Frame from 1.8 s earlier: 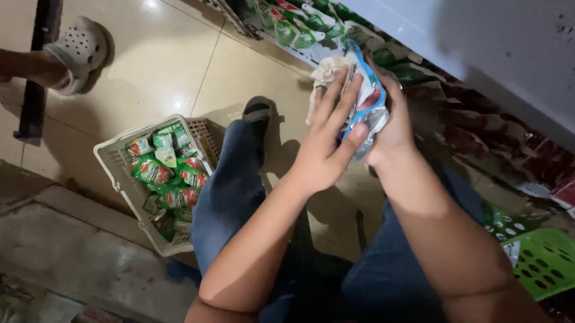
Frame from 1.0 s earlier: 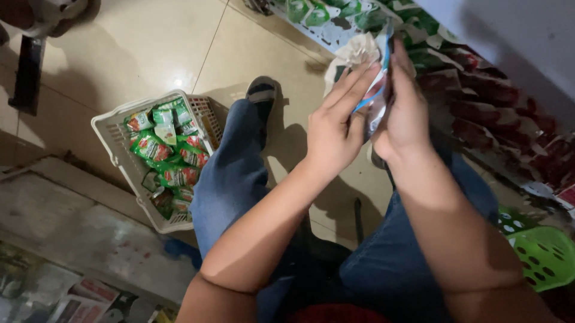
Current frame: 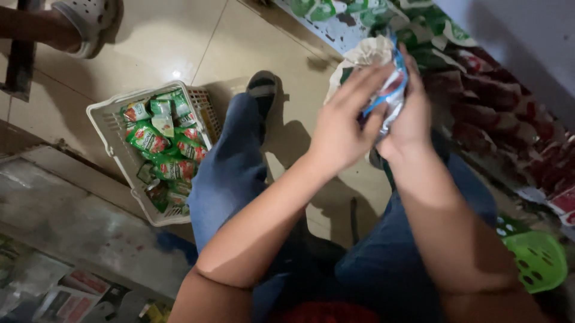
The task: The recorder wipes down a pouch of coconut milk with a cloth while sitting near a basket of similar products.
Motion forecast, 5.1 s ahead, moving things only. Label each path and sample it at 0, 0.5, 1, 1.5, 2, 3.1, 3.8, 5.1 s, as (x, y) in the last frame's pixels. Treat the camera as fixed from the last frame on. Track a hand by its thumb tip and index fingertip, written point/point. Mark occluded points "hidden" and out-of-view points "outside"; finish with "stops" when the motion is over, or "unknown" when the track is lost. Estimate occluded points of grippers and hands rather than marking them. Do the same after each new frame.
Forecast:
blue coconut milk pouch: (390, 88) (396, 94) (399, 86) (390, 86) (403, 91) (401, 98) (369, 87) (309, 103)
white, pink and green wiping cloth: (361, 61) (356, 67) (366, 54) (344, 55) (362, 55) (365, 56) (344, 57) hidden
left hand: (379, 112)/(388, 68) (372, 130)/(401, 67) (384, 121)/(401, 64) (381, 117)/(392, 65) (391, 117)/(407, 66) (374, 124)/(403, 65) (348, 117)/(379, 58) (289, 94)/(291, 83)
right hand: (409, 63)/(393, 46) (410, 64)/(391, 60) (417, 56)/(388, 48) (426, 56)/(371, 56) (431, 59)/(388, 50) (421, 61)/(389, 56) (373, 83)/(364, 67) (343, 138)/(312, 113)

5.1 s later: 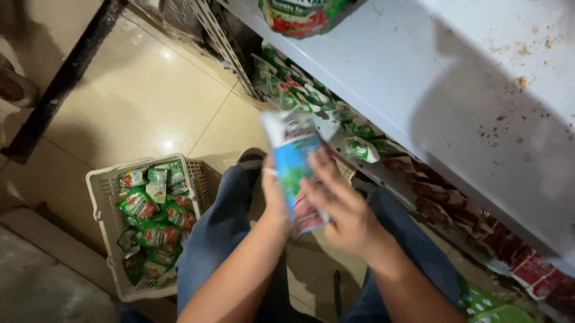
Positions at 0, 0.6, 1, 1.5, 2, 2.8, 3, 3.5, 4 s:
blue coconut milk pouch: (296, 170) (288, 175) (310, 176) (326, 168) (319, 175) (308, 205) (312, 209) (314, 194) (294, 218)
white, pink and green wiping cloth: hidden (320, 141) (353, 154) (368, 165) (356, 201) (324, 161) (326, 164) (313, 152) (292, 184)
left hand: (280, 162)/(282, 153) (245, 164)/(274, 145) (254, 161)/(279, 148) (272, 158)/(292, 153) (279, 154)/(311, 145) (279, 168)/(326, 168) (285, 175)/(325, 172) (286, 168)/(313, 151) (281, 159)/(310, 160)
right hand: (325, 201)/(299, 181) (325, 209)/(310, 181) (353, 164)/(348, 142) (392, 164)/(373, 140) (349, 217)/(341, 192) (318, 199)/(317, 162) (322, 195)/(319, 161) (334, 190)/(308, 153) (283, 234)/(282, 178)

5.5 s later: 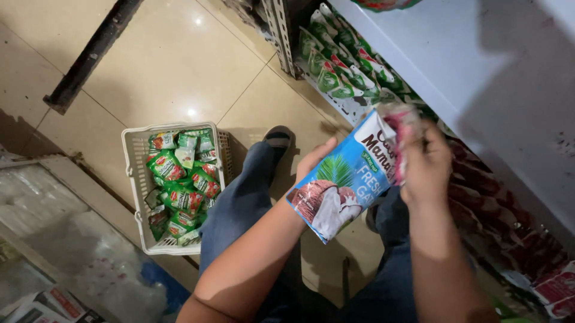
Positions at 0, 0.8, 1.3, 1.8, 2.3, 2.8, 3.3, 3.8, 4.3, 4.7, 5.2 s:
blue coconut milk pouch: (349, 175) (338, 188) (338, 151) (336, 172) (335, 149) (349, 165) (344, 151) (346, 165) (348, 158) (360, 147) (344, 155)
white, pink and green wiping cloth: (402, 139) (378, 156) (343, 209) (387, 146) (342, 209) (371, 171) (362, 204) (375, 164) (379, 142) (333, 219) (378, 153)
left hand: (335, 139)/(353, 148) (324, 141)/(365, 135) (294, 143)/(362, 146) (316, 177)/(355, 148) (318, 172)/(330, 175) (341, 163)/(368, 118) (324, 135)/(363, 134) (330, 140)/(357, 131) (331, 131)/(360, 118) (339, 142)/(367, 117) (321, 146)/(349, 133)
right hand: (399, 127)/(401, 118) (371, 171)/(374, 130) (333, 228)/(333, 168) (384, 160)/(396, 105) (344, 236)/(335, 170) (362, 190)/(383, 129) (351, 214)/(332, 174) (372, 162)/(365, 126) (372, 159)/(361, 131) (325, 240)/(315, 214) (382, 155)/(370, 126)

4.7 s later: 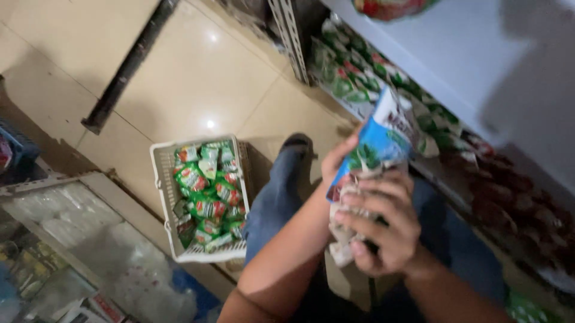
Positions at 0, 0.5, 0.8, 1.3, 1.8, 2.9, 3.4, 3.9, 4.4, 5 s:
blue coconut milk pouch: (376, 148) (359, 157) (351, 152) (334, 134) (352, 136) (347, 129) (348, 128) (344, 128) (347, 130) (352, 126)
white, pink and green wiping cloth: (355, 220) (396, 153) (398, 152) (366, 191) (359, 190) (369, 194) (372, 185) (372, 189) (370, 188) (365, 193)
left hand: (354, 144)/(381, 118) (336, 149)/(363, 135) (313, 138)/(357, 135) (306, 127)/(319, 134) (337, 130)/(350, 130) (329, 128)/(339, 123) (324, 128)/(338, 121) (327, 132)/(341, 124) (324, 129)/(344, 119) (331, 122)/(346, 119)
right hand: (348, 241)/(336, 216) (400, 154)/(385, 127) (402, 135)/(401, 112) (348, 214)/(369, 193) (343, 199)/(353, 170) (360, 189)/(381, 142) (362, 186)/(372, 141) (367, 180)/(380, 145) (359, 183)/(359, 147) (354, 189)/(344, 157)

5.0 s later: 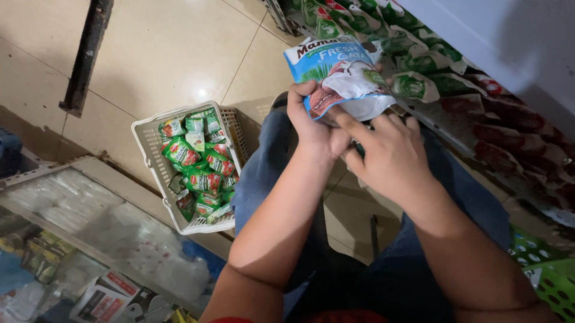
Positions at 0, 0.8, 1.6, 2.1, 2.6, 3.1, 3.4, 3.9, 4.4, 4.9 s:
blue coconut milk pouch: (338, 77) (323, 82) (313, 76) (308, 70) (324, 63) (313, 66) (315, 72) (307, 59) (323, 48) (309, 55)
white, pink and green wiping cloth: (358, 153) (382, 117) (366, 119) (375, 123) (382, 139) (368, 149) (361, 157) (374, 138) (369, 153) (392, 115)
left hand: (312, 76)/(330, 70) (302, 88)/(320, 67) (302, 89)/(320, 64) (331, 95)/(311, 73) (353, 103)/(328, 66) (350, 92)/(323, 71) (349, 97)/(331, 74) (356, 92)/(334, 66) (363, 102)/(357, 83) (359, 92)/(349, 74)
right hand: (346, 150)/(332, 115) (374, 126)/(393, 98) (357, 139)/(360, 104) (356, 119)/(369, 100) (386, 97)/(394, 86) (361, 129)/(372, 97) (345, 140)/(364, 101) (385, 85)/(390, 82) (371, 133)/(385, 97) (403, 79)/(411, 71)

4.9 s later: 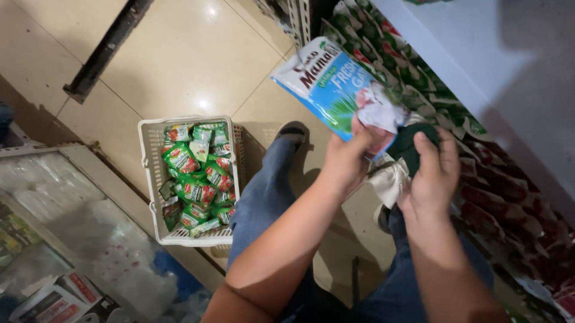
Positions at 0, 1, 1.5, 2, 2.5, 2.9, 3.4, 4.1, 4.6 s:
blue coconut milk pouch: (341, 94) (346, 107) (352, 110) (356, 116) (380, 179) (369, 223) (353, 197) (374, 161) (396, 148)
white, pink and green wiping cloth: (402, 161) (383, 180) (403, 174) (429, 214) (436, 186) (436, 206) (409, 149) (434, 135) (343, 132)
left hand: (380, 136)/(374, 119) (387, 153)/(376, 142) (387, 168)/(386, 157) (356, 186)/(354, 127) (364, 203)/(396, 157) (342, 233)/(374, 221) (329, 214)/(365, 186) (337, 204)/(366, 152) (394, 160)/(386, 127)
right hand: (418, 133)/(426, 127) (382, 160)/(402, 160) (389, 163)/(411, 165) (435, 207)/(440, 202) (423, 179)/(424, 138) (421, 200)/(424, 192) (384, 188)/(390, 171) (422, 164)/(434, 131) (424, 141)/(413, 132)

